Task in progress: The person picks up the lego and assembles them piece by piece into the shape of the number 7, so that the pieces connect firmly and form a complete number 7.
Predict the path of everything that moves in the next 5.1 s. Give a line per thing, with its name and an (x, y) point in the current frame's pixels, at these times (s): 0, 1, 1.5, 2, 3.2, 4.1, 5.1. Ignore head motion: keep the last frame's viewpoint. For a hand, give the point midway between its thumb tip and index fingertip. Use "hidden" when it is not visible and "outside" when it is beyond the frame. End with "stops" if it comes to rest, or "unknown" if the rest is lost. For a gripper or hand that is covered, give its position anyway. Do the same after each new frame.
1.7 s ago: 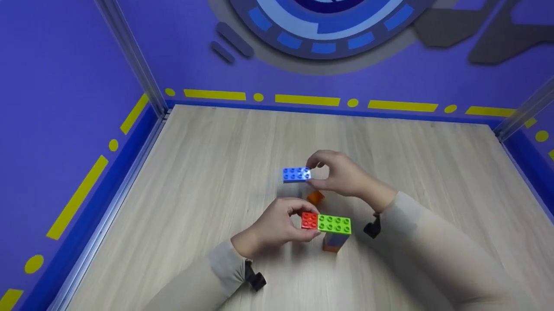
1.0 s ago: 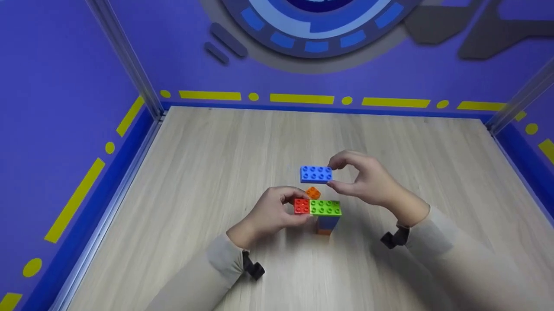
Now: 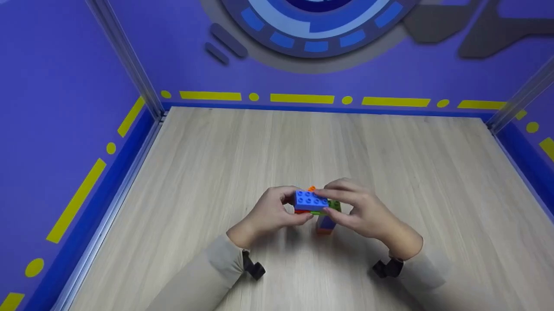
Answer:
small orange brick: (312, 188) (312, 188) (312, 188) (312, 188) (312, 188) (316, 191) (334, 181)
right hand: (322, 205) (317, 209) (319, 210) (319, 209) (329, 185) (318, 195) (339, 185)

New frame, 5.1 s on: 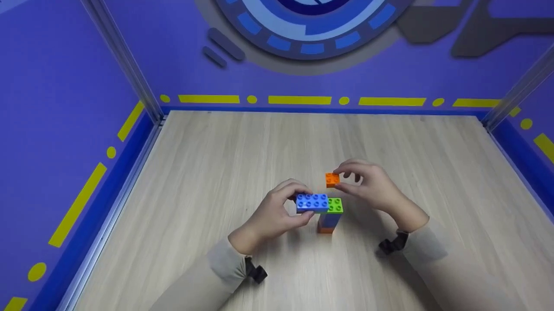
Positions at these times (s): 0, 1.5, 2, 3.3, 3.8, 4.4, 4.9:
small orange brick: (332, 180) (336, 202) stops
left hand: (315, 207) (315, 208) (316, 208) (316, 207) (312, 209) (301, 209) (301, 205)
right hand: (337, 184) (341, 204) (336, 202) (335, 205) (336, 205) (337, 206) (346, 210)

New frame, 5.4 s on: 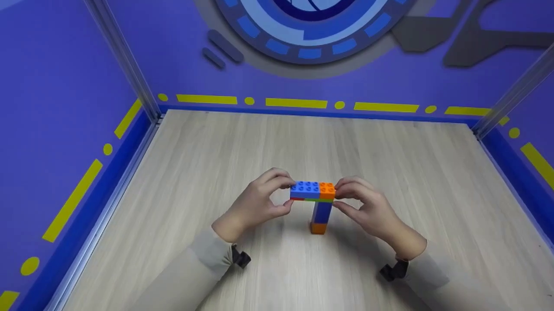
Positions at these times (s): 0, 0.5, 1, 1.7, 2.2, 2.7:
light blue 2x4 brick: (305, 190) (305, 179) (305, 170) (304, 163) stops
small orange brick: (327, 191) (326, 179) (326, 171) (321, 162) stops
small red brick: (297, 200) (298, 187) (299, 177) (300, 169) stops
green, blue and orange lego column: (322, 213) (323, 205) (322, 198) (322, 188) stops
left hand: (296, 196) (299, 186) (299, 177) (298, 169) stops
right hand: (336, 204) (335, 192) (335, 182) (330, 171) stops

